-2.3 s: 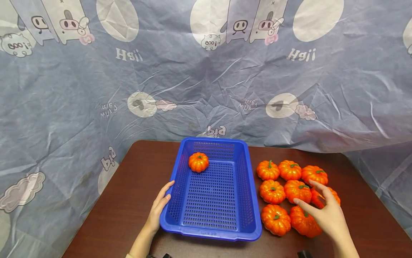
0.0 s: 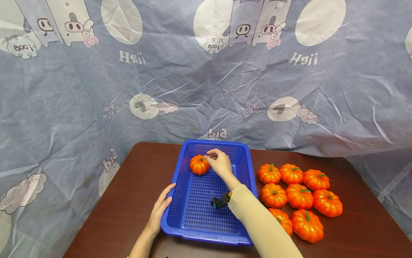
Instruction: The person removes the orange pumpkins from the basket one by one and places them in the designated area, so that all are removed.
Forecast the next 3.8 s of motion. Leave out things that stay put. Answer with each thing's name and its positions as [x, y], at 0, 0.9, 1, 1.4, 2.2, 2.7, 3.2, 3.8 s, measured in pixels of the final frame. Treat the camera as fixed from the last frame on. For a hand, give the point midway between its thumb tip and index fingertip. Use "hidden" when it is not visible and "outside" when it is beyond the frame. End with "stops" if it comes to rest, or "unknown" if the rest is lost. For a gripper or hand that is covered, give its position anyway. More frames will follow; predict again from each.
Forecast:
small orange pumpkin with green stem: [200, 165] [199, 166] [199, 167] [199, 165] [218, 152] [250, 151] [295, 170] [346, 213]
right hand: [210, 155] [209, 160] [209, 160] [210, 157] [233, 145] [269, 147] [319, 169] [373, 213]

